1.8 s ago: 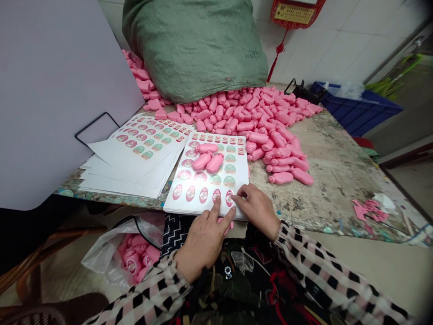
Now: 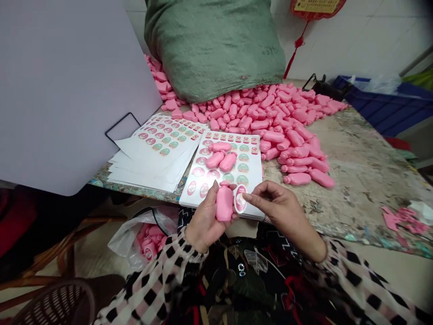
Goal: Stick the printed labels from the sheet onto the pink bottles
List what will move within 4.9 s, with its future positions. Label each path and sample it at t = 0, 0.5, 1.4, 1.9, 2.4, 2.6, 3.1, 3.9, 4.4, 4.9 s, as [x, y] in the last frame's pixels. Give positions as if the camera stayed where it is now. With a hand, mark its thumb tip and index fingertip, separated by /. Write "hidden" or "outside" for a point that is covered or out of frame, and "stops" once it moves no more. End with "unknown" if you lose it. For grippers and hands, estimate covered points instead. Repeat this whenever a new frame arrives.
pink plastic bottle: [225, 204] [228, 203] [228, 203] [229, 203] [231, 203] [229, 202] [218, 189] [234, 200] [210, 214] hidden
oval pink label: [240, 199] [230, 203] [229, 204] [230, 204] [230, 205] [229, 205] [219, 191] [233, 202] [208, 215] hidden
small metal blade: hidden hidden hidden hidden hidden hidden [262, 182] [245, 190] [249, 202] [246, 197]
left hand: [221, 183]/[233, 187] [224, 183]/[237, 187] [225, 182]/[237, 187] [223, 180]/[242, 185] [233, 192]/[237, 186] [234, 195]/[237, 187] [220, 183]/[222, 178] [226, 190]/[239, 187] [212, 205]/[217, 198] [151, 234]/[143, 231]
right hand: [246, 195]/[254, 199] [238, 199]/[244, 203] [236, 201]/[241, 204] [236, 201]/[242, 204] [237, 201]/[243, 204] [238, 202]/[240, 207] [259, 187]/[264, 188] [240, 196]/[240, 194] [244, 202]/[244, 205] [296, 184]/[290, 174]

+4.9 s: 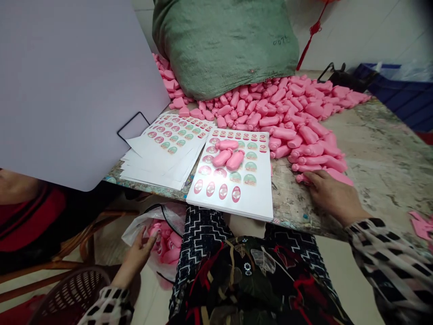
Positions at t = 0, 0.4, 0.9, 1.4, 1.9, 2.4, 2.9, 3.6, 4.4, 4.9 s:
pink plastic bottle: [311, 178] [273, 193] [224, 222] [224, 211] [232, 219] stops
small metal blade: [253, 198] [251, 194] [248, 190] [244, 189] [242, 189] [242, 188] [242, 191] [242, 197] [242, 196] [240, 187]
left hand: [159, 230]/[152, 227] [190, 216]/[192, 207] [226, 211]/[231, 207] [230, 212]/[232, 204] [229, 224]/[241, 205] stops
right hand: [308, 184]/[300, 174] [275, 193]/[276, 172] [253, 196]/[246, 187] [246, 188]/[246, 188] [245, 187]/[246, 189] [244, 187]/[247, 190] [244, 190]/[246, 192] [246, 197]/[245, 199] [246, 196]/[245, 198] [245, 186]/[245, 187]

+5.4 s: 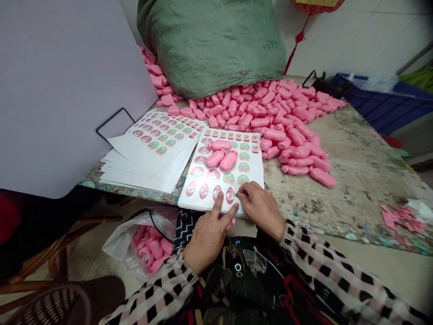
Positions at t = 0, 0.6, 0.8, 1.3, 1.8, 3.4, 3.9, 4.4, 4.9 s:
pink plastic bottle: [230, 224] [231, 223] [231, 222] [229, 224] [217, 210] [223, 210] [170, 232] hidden hidden
pink plastic bottle: [323, 177] [323, 177] [323, 177] [323, 177] [323, 177] [323, 177] [323, 177] [320, 174] [247, 201]
oval pink label: [230, 195] [230, 195] [230, 195] [233, 189] [229, 201] [225, 211] [168, 236] hidden hidden
small metal blade: [237, 194] hidden hidden hidden hidden [259, 192] [279, 180] hidden hidden
left hand: [223, 224]/[237, 206] [225, 224]/[238, 204] [226, 223]/[239, 204] [224, 228]/[236, 209] [212, 188]/[225, 189] [238, 213]/[231, 198] [176, 218]/[176, 217] [148, 225]/[148, 218] [220, 208]/[224, 195]
right hand: [241, 193]/[241, 196] [235, 192]/[240, 195] [234, 191]/[239, 195] [237, 188]/[242, 192] [238, 197]/[245, 201] [244, 200]/[248, 193] [278, 181]/[276, 180] [322, 181]/[321, 179] [254, 204]/[250, 195]

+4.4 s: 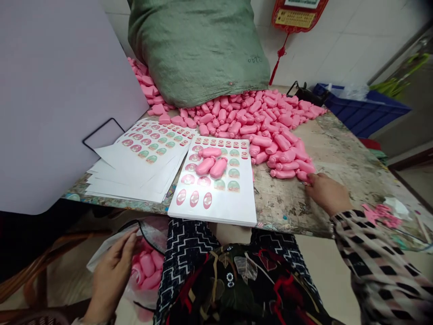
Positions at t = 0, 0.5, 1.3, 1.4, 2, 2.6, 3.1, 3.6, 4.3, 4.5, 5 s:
pink plastic bottle: [305, 177] [234, 207] [206, 225] [207, 227] stops
small metal blade: hidden hidden [215, 194] [215, 194] [214, 194] [214, 198] [212, 207] [213, 195] hidden hidden hidden
left hand: [136, 238]/[137, 231] [209, 216]/[213, 202] [206, 227]/[210, 212] [206, 230]/[212, 212] [204, 230]/[215, 211] [206, 231]/[218, 213] stops
right hand: [307, 183]/[307, 181] [241, 210]/[238, 201] [216, 193]/[218, 194] [216, 193]/[218, 194] [215, 193]/[218, 195] [217, 199]/[218, 201] [214, 206]/[214, 208] [216, 196]/[217, 197] [213, 197]/[217, 200] [211, 197]/[217, 199] [214, 191]/[221, 194]

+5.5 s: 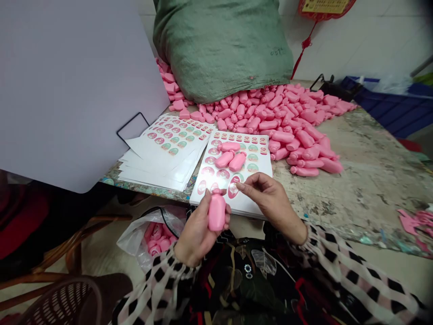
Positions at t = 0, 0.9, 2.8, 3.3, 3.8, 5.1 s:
pink plastic bottle: [216, 211] [229, 204] hidden hidden hidden hidden
pink plastic bottle: [312, 163] [312, 163] [312, 163] [312, 164] [301, 164] [219, 216]
oval pink label: [234, 187] [230, 205] hidden hidden hidden hidden
left hand: [212, 193]/[225, 194] [222, 184]/[239, 187] unknown
right hand: [240, 185]/[246, 189] [237, 201]/[241, 203] [316, 167]/[314, 162] [315, 170]/[312, 165] [298, 173]/[295, 170] [222, 182]/[225, 184]

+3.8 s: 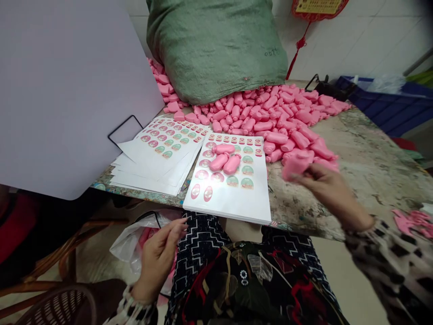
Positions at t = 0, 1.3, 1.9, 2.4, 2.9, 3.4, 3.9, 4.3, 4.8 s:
pink plastic bottle: [296, 166] [210, 222] stops
small metal blade: hidden [214, 187] [215, 188] [215, 191] [214, 196] [213, 200] [213, 197] [215, 192] [215, 191]
left hand: [180, 227]/[185, 222] [212, 224]/[217, 205] stops
right hand: [292, 176]/[289, 172] [216, 186]/[219, 188] [218, 186]/[219, 188] [218, 191]/[219, 193] [217, 196]/[217, 199] [214, 199]/[213, 202] [216, 195]/[218, 199] [216, 192]/[217, 195] [217, 192]/[218, 195]

